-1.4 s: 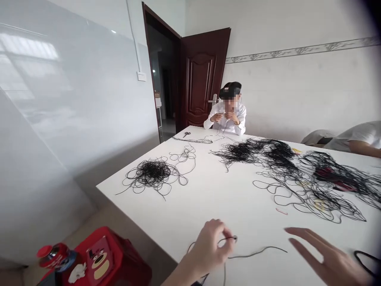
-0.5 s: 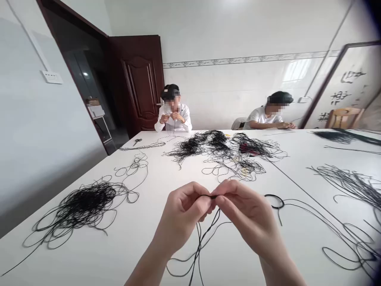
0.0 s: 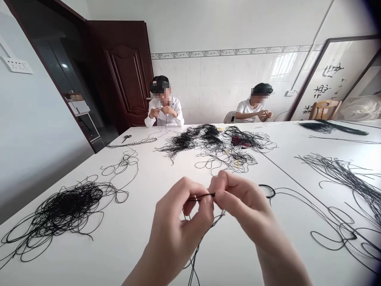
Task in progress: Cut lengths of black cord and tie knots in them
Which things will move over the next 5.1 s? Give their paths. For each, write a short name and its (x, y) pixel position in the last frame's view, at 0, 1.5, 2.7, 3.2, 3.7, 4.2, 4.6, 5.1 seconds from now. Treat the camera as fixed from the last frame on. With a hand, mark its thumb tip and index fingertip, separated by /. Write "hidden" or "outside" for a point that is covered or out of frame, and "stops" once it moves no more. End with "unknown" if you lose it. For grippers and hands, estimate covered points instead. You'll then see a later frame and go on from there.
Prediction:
knotted black cord: (213, 195) (207, 198) (208, 197) (208, 194) (209, 204) (212, 210) (185, 184) (173, 162)
left hand: (203, 195)/(205, 208) (196, 200)/(201, 210) (202, 198)/(209, 195) (204, 197)/(206, 202) (207, 208)/(206, 215) (201, 214)/(206, 224) (180, 179)/(176, 195) (50, 157)/(38, 170)
right hand: (211, 192)/(220, 202) (212, 195)/(212, 202) (215, 195)/(210, 201) (215, 194)/(209, 202) (215, 198)/(222, 213) (218, 183)/(235, 207) (294, 137)/(310, 170) (346, 144)/(352, 173)

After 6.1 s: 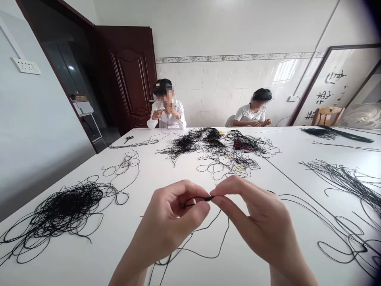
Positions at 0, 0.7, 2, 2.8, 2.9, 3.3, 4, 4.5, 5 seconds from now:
knotted black cord: (210, 199) (213, 199) (212, 195) (208, 201) (202, 194) (198, 181) (192, 176) (207, 189) (207, 190)
left hand: (208, 200)/(210, 202) (210, 200)/(206, 214) (206, 194)/(207, 204) (202, 202)/(200, 211) (201, 195)/(197, 206) (198, 181)/(193, 197) (192, 176)/(187, 190) (209, 188)/(206, 194) (208, 189)/(207, 197)
right hand: (215, 197)/(214, 204) (222, 196)/(219, 208) (215, 189)/(216, 202) (225, 176)/(217, 191) (214, 175)/(212, 184) (206, 191)/(200, 190) (222, 181)/(218, 184) (225, 186)/(215, 192) (219, 186)/(210, 190)

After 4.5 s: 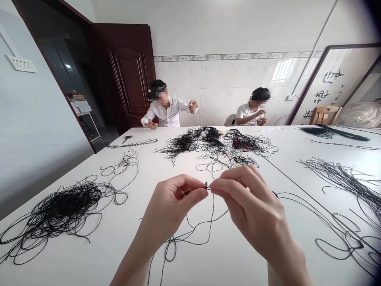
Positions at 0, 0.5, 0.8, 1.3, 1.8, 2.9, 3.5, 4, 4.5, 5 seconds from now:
knotted black cord: (207, 188) (206, 188) (204, 187) (203, 187) (209, 191) (201, 177) (170, 164) (178, 168) (205, 190) (195, 175)
left hand: (208, 186)/(205, 192) (207, 187)/(207, 195) (202, 189)/(202, 197) (200, 185)/(196, 193) (206, 194)/(202, 201) (201, 177)/(200, 187) (166, 162)/(165, 168) (173, 164)/(173, 173) (203, 191)/(199, 195) (191, 174)/(189, 180)
right hand: (224, 184)/(214, 190) (219, 184)/(209, 189) (216, 184)/(210, 187) (213, 192)/(210, 193) (215, 187)/(209, 194) (209, 181)/(206, 185) (306, 202)/(310, 246) (232, 219)/(226, 210) (213, 182)/(208, 194) (208, 191)/(207, 197)

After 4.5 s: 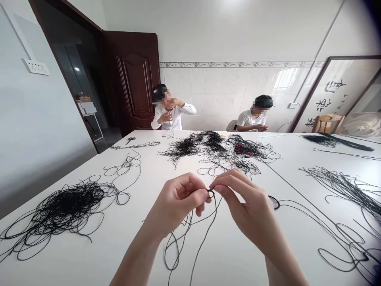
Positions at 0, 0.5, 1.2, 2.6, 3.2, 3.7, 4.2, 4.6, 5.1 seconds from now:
knotted black cord: (211, 191) (201, 177) (205, 178) (228, 204) (208, 181) (210, 184) (217, 191) (217, 191) (221, 195)
left hand: (208, 192)/(205, 196) (197, 176)/(196, 182) (202, 177)/(200, 185) (226, 209)/(224, 211) (209, 179)/(219, 189) (207, 179)/(211, 188) (212, 189)/(213, 194) (213, 192)/(214, 192) (221, 194)/(219, 204)
right hand: (218, 184)/(213, 195) (213, 193)/(213, 198) (209, 198)/(214, 214) (236, 166)/(234, 181) (208, 193)/(213, 208) (210, 191)/(212, 204) (224, 185)/(223, 176) (222, 187)/(221, 197) (232, 184)/(230, 196)

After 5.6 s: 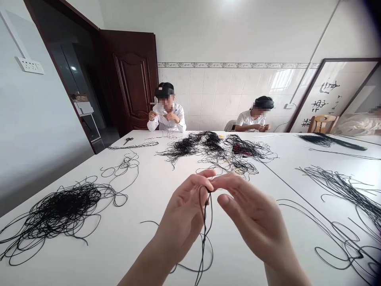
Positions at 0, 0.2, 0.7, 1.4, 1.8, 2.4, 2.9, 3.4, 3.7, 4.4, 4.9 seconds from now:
knotted black cord: (210, 190) (216, 194) (219, 197) (218, 201) (210, 194) (211, 195) (224, 202) (223, 201) (216, 196) (209, 194) (210, 197)
left hand: (206, 183)/(209, 192) (214, 186)/(217, 194) (209, 200)/(212, 204) (216, 203)/(213, 213) (207, 196)/(203, 206) (209, 197)/(207, 214) (208, 202)/(222, 206) (218, 202)/(213, 215) (215, 199)/(210, 213) (208, 195)/(206, 207) (208, 199)/(205, 216)
right hand: (217, 193)/(210, 191) (219, 194)/(215, 197) (222, 196)/(225, 207) (227, 202)/(225, 205) (218, 209)/(216, 215) (216, 218)/(208, 224) (230, 204)/(225, 204) (229, 201)/(226, 205) (239, 207)/(237, 201) (215, 208)/(214, 222) (208, 217)/(223, 247)

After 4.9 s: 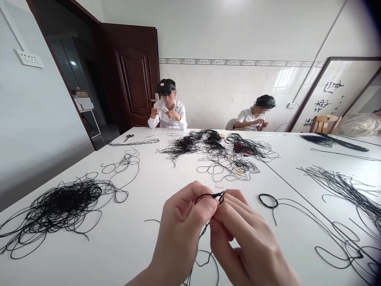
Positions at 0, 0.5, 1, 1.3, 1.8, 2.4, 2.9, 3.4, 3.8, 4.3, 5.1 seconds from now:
knotted black cord: (216, 195) (229, 201) (228, 206) (227, 204) (218, 195) (219, 202) (226, 197) (231, 204) (228, 205) (227, 204) (218, 195)
left hand: (215, 198)/(212, 215) (221, 199)/(221, 213) (219, 212)/(221, 212) (217, 204)/(216, 217) (208, 197)/(210, 210) (210, 202)/(214, 213) (209, 197)/(218, 206) (216, 210)/(227, 206) (219, 206)/(218, 219) (214, 204)/(218, 216) (206, 200)/(211, 213)
right hand: (214, 215)/(231, 247) (236, 207)/(233, 196) (237, 203)/(229, 207) (232, 200)/(229, 196) (230, 210)/(234, 210) (215, 225)/(219, 256) (247, 209)/(241, 207) (238, 203)/(233, 206) (234, 199)/(230, 206) (237, 199)/(235, 211) (221, 217)/(234, 236)

